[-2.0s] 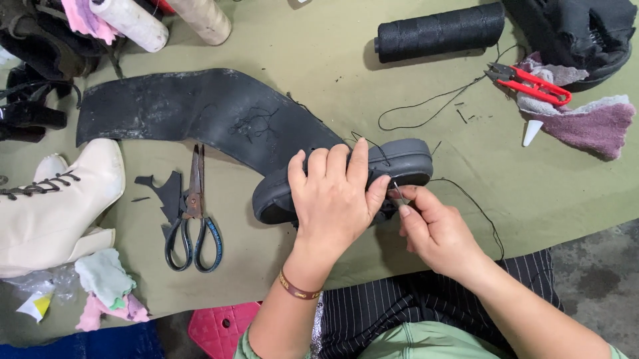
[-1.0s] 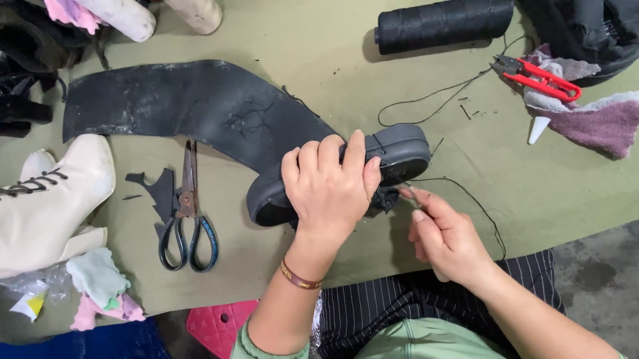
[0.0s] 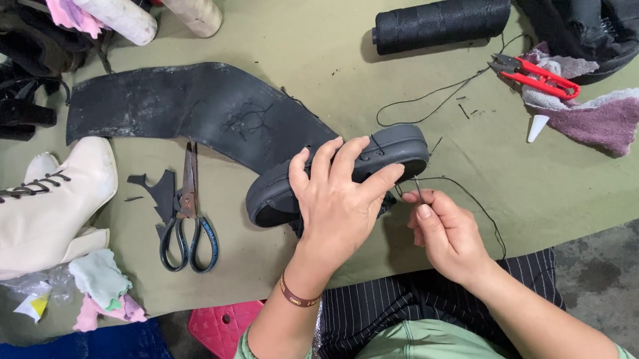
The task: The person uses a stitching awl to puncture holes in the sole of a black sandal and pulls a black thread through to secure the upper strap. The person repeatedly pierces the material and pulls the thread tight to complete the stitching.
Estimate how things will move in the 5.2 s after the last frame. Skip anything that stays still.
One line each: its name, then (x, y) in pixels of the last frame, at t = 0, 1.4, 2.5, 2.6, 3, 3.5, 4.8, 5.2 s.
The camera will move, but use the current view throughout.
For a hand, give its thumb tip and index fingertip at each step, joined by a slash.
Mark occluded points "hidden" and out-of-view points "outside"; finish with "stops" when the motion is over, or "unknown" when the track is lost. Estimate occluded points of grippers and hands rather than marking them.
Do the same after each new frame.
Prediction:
wooden-handled stitching awl: (424, 207) (479, 167) stops
length of black thread: (469, 195) (408, 186) (399, 203) (394, 210) (417, 235) (420, 254) hidden hidden
left hand: (379, 172)/(397, 169) (371, 174)/(371, 165) (371, 173)/(370, 163) (370, 170)/(368, 159) (371, 166)/(363, 159) (368, 163)/(360, 156) (371, 167)/(360, 151) (374, 164)/(360, 149)
right hand: (423, 210)/(410, 202) (422, 197)/(420, 193) (412, 229)/(401, 236) (418, 254)/(411, 269) (456, 275)/(424, 272) (500, 315)/(469, 328) unknown

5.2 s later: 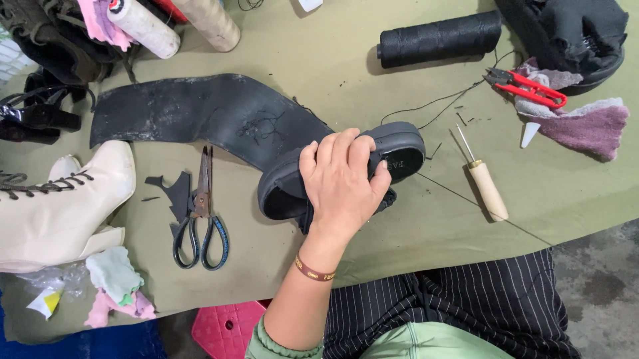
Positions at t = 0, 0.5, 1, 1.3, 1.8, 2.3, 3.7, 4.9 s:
black sandal: (342, 172) (348, 188) (348, 200) (345, 206) (363, 158) (377, 164) (371, 182) (389, 155)
wooden-handled stitching awl: (478, 170) (478, 170) (478, 170) (478, 170) (478, 170) (478, 170) (506, 165) (428, 243)
left hand: (382, 163)/(370, 148) (391, 204)/(383, 177) (375, 223)/(381, 202) (346, 223)/(369, 210) (352, 193)/(322, 166) (368, 227)/(362, 206) (351, 241)/(328, 225) (358, 215)/(345, 199)

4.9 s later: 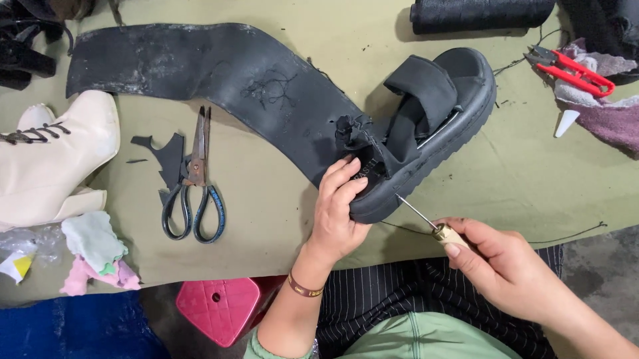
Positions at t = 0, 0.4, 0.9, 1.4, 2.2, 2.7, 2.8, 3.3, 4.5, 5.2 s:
wooden-handled stitching awl: (445, 234) (452, 231) (448, 232) (436, 230) (436, 229) (448, 221) (448, 222) (459, 219) (453, 219) (446, 223)
left hand: (372, 199)/(362, 180) (373, 199)/(364, 182) (373, 199)/(363, 182) (368, 197)/(361, 180) (374, 197)/(367, 184) (374, 194)/(376, 191) (377, 194)/(377, 191) (396, 204)/(380, 197) (391, 204)/(378, 199) (387, 205)/(377, 198)
right hand: (450, 249)/(432, 234) (457, 244)/(436, 228) (451, 243)/(434, 238) (441, 242)/(428, 229) (439, 241)/(426, 223) (456, 236)/(444, 210) (457, 237)/(444, 212) (468, 230)/(454, 206) (461, 230)/(443, 216) (455, 229)/(430, 226)

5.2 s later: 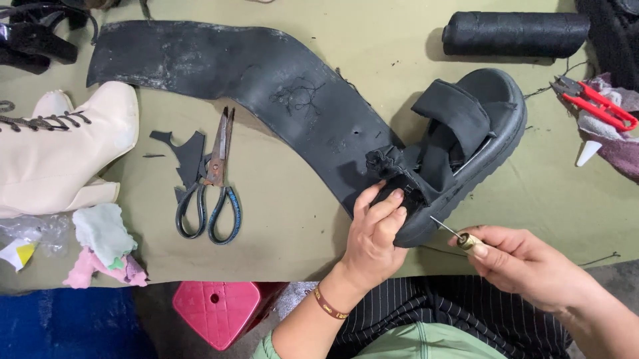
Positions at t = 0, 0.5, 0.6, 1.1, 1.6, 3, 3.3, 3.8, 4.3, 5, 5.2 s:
wooden-handled stitching awl: (468, 242) (468, 239) (468, 238) (465, 233) (466, 226) (463, 230) (467, 230) (474, 232) stops
left hand: (408, 219)/(402, 213) (405, 219)/(404, 215) (405, 218)/(404, 216) (405, 217)/(403, 213) (408, 219)/(404, 212) (410, 217)/(404, 211) (402, 214)/(412, 214) (422, 216)/(430, 217) stops
right hand: (474, 249)/(447, 244) (471, 252)/(460, 230) (473, 248)/(451, 235) (467, 244)/(454, 226) (466, 238)/(461, 215) (469, 236)/(452, 243) (458, 246)/(458, 223) (460, 245)/(462, 222) stops

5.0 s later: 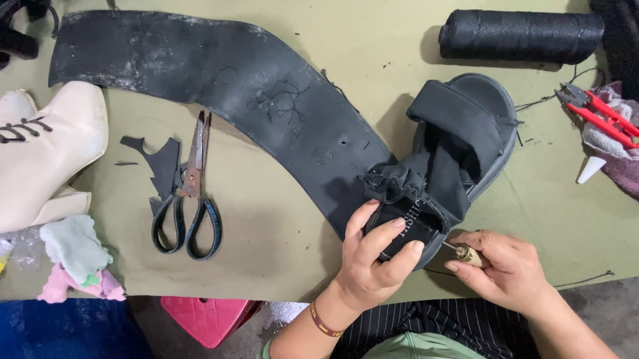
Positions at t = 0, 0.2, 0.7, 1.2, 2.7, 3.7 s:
black sandal: (443, 170) (443, 169) (442, 168) (441, 167) (439, 167) (432, 164)
left hand: (411, 239)/(419, 246) (410, 239)/(419, 246) (409, 239)/(418, 245) (406, 239)/(413, 240) (405, 236)/(410, 238) (409, 235)/(401, 234)
right hand: (449, 266)/(456, 244) (450, 265)/(456, 242) (450, 267)/(457, 243) (449, 267)/(456, 243) (449, 266)/(457, 239) (466, 260)/(454, 245)

